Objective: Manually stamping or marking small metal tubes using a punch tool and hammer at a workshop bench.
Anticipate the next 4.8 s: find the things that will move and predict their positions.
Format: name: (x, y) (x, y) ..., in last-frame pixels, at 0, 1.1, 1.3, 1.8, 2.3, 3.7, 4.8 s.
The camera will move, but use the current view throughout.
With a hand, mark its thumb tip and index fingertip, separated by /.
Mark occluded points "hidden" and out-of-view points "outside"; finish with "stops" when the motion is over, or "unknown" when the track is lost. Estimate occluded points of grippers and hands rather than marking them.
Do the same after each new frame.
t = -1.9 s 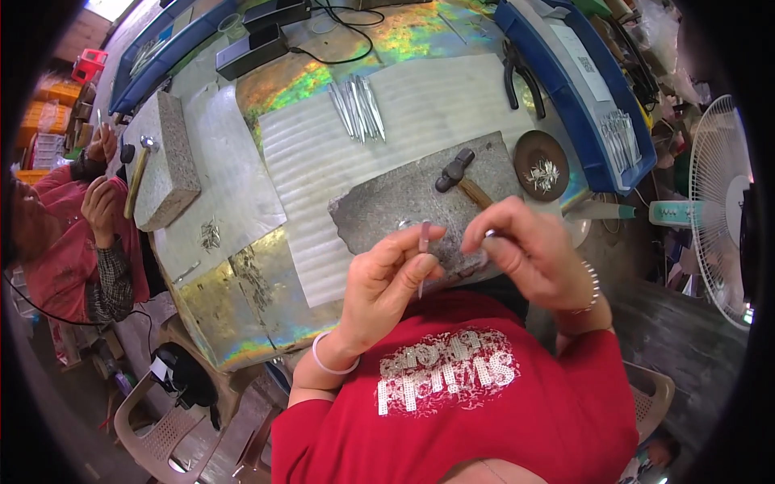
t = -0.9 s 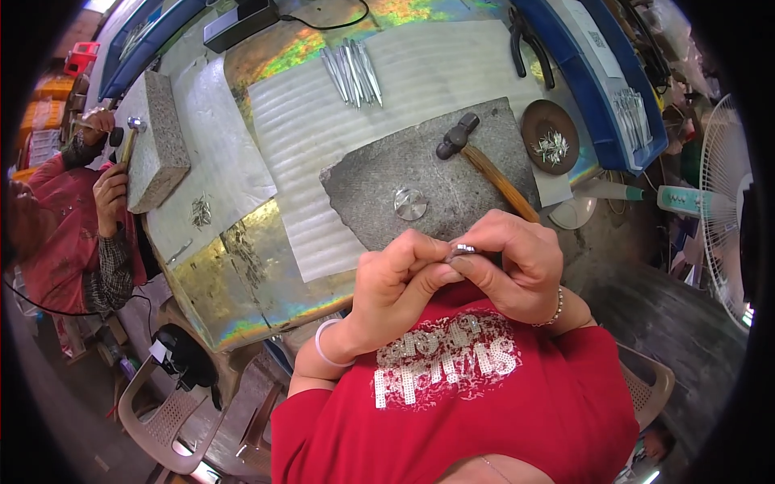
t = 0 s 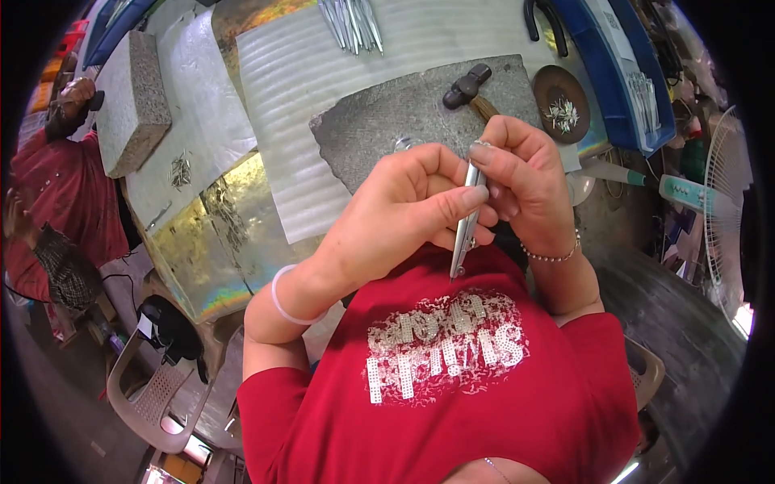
ball-peen hammer with wooden handle: (484, 108) (484, 108) (484, 108) (484, 108) (492, 117) (491, 186) (515, 219)
slim silver metal tube: (464, 221) (458, 217) (422, 190) (365, 200) (359, 161) (434, 194) (422, 177)
slim silver metal tube: (473, 218) (470, 211) (520, 118) (492, 17) (475, 10) stops
left hand: (476, 188)/(475, 190) (482, 201)/(472, 196) (433, 201)/(416, 193) (385, 186)/(384, 176) (399, 169)/(401, 164) (413, 191)/(425, 171) (409, 179)/(419, 168)
right hand: (477, 148)/(488, 163) (483, 148)/(489, 162) (526, 36)/(519, 62) outside (509, 161)/(510, 119) (481, 234)/(486, 177) (553, 266)/(545, 204)

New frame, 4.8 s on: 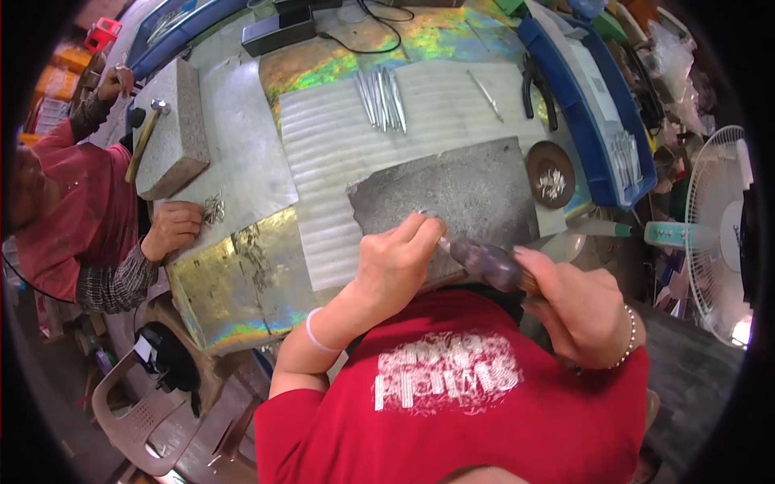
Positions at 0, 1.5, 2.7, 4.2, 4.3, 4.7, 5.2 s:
ball-peen hammer with wooden handle: (515, 273) (504, 190) stops
slim silver metal tube: (441, 241) (423, 233) (490, 257) (501, 285) stops
slim silver metal tube: (484, 94) (501, 92) (507, 252) (509, 282) stops
left hand: (430, 241)/(440, 234) (429, 222)/(439, 216) (482, 276)/(478, 268) (520, 261)/(506, 265) stops
right hand: (542, 310)/(536, 263) (498, 82)/(502, 78) (496, 265)/(500, 257) (526, 237)/(526, 247) (525, 238)/(526, 247) (523, 232)/(524, 244) (521, 231)/(520, 243)

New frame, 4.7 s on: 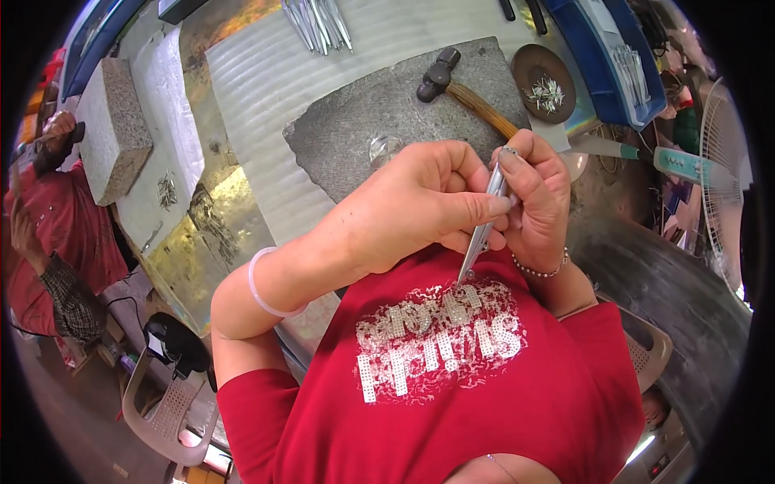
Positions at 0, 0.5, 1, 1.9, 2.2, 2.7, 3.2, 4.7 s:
ball-peen hammer with wooden handle: (471, 102) (471, 102) (471, 102) (471, 102) (471, 102) (471, 102) (471, 102) (486, 147)
slim silver metal tube: (481, 223) (479, 223) (475, 215) (485, 220) (481, 213) (365, 142) (337, 179) (357, 184)
slim silver metal tube: (490, 219) (489, 220) (490, 220) (492, 220) (490, 213) (519, 43) outside outside
left hand: (505, 196)/(490, 196) (503, 197)/(489, 195) (493, 185)/(482, 183) (504, 198)/(490, 195) (499, 192)/(487, 186) (388, 172)/(374, 167) (359, 171)/(353, 162) (383, 169)/(382, 157)

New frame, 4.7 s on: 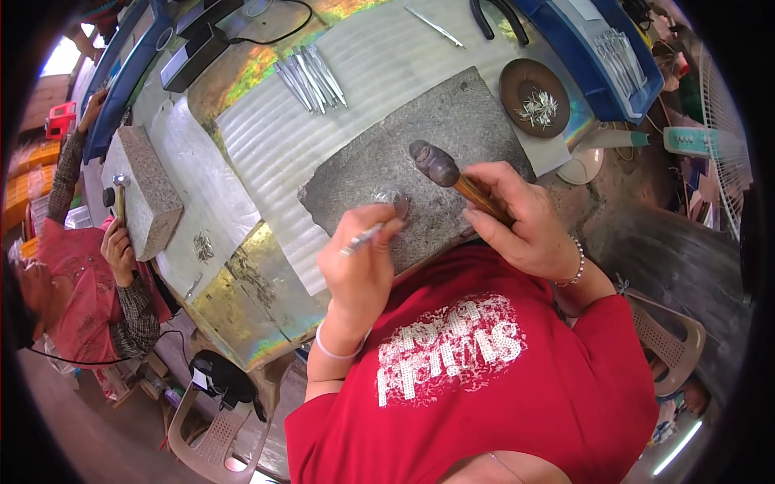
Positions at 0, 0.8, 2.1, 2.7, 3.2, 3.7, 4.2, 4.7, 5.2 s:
ball-peen hammer with wooden handle: (470, 192) (485, 261) (523, 223) (467, 139) stops
slim silver metal tube: (366, 236) (415, 226) (391, 232) (340, 216) (431, 221) (439, 273) (432, 276) (421, 276) (419, 281)
left hand: (387, 219)/(384, 210) (398, 228)/(402, 216) (398, 228)/(399, 218) (347, 220)/(364, 211) (384, 239)/(398, 226) (439, 286)/(442, 261) (428, 277)/(434, 258) (430, 285)/(420, 267) (423, 283)/(423, 266)
right hand: (473, 216)/(468, 176) (493, 285)/(474, 246) (526, 254)/(507, 195) (459, 201)/(446, 163) (456, 209)/(460, 200) (431, 244)/(427, 236) (418, 240)/(417, 237) (409, 240)/(406, 239) (406, 239)/(402, 241)

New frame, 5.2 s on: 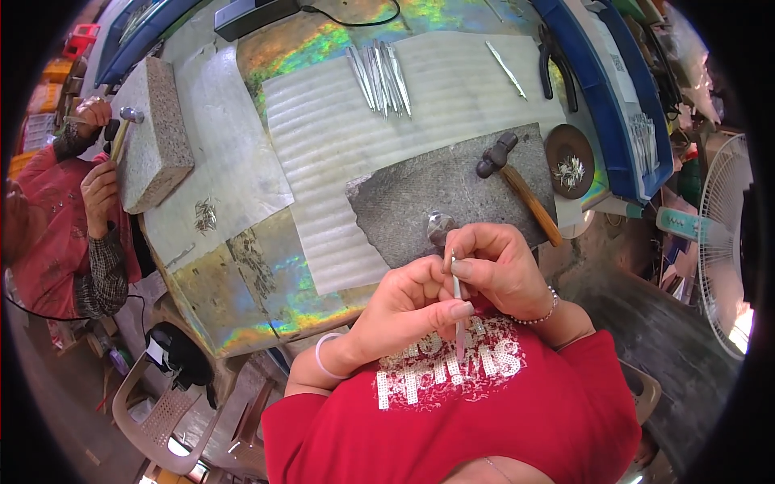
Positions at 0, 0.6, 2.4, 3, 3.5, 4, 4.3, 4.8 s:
slim silver metal tube: (458, 305) (394, 245) hidden hidden hidden hidden hidden hidden
bunch of silver metal tubes: (379, 79) (379, 79) (377, 86) (385, 166) (436, 213) (473, 311) (462, 313) (439, 294)
round shiny metal disc: (441, 227) (441, 227) (441, 227) (464, 216) (485, 205) stops
left hand: (464, 307)/(463, 291) (377, 265)/(388, 229) (366, 86)/(370, 81) (408, 170)/(410, 162) (446, 211)/(445, 198) (482, 324)/(495, 314) (473, 323)/(489, 318) (449, 306)/(469, 298)
right hand: (454, 264)/(448, 264) (458, 231)/(458, 225) (467, 249)/(472, 239) (448, 234)/(443, 220) (493, 256)/(499, 228) (465, 302)/(442, 284) (463, 301)/(435, 294) (434, 280)/(402, 275)

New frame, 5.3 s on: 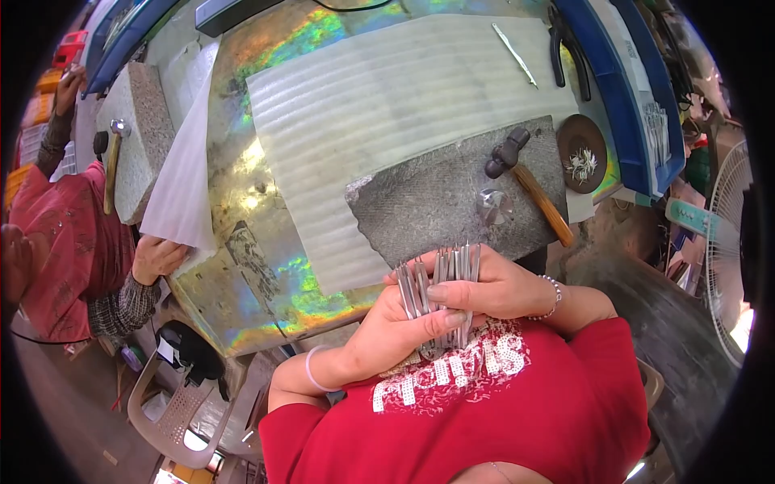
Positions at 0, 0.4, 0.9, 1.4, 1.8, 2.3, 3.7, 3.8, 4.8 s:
left hand: (452, 315)/(471, 301) (446, 314)/(463, 289) (446, 310)/(467, 294) (449, 325)/(466, 307) (448, 317)/(465, 301) (442, 309)/(460, 283) (440, 312)/(472, 301) (439, 313)/(471, 301) (436, 316)/(464, 305)
right hand: (434, 292)/(405, 283) (437, 291)/(408, 286) (446, 291)/(428, 290) (442, 297)/(416, 286) (438, 297)/(430, 294) (441, 285)/(432, 289) (428, 297)/(412, 287) (427, 297)/(412, 288) (437, 299)/(409, 294)

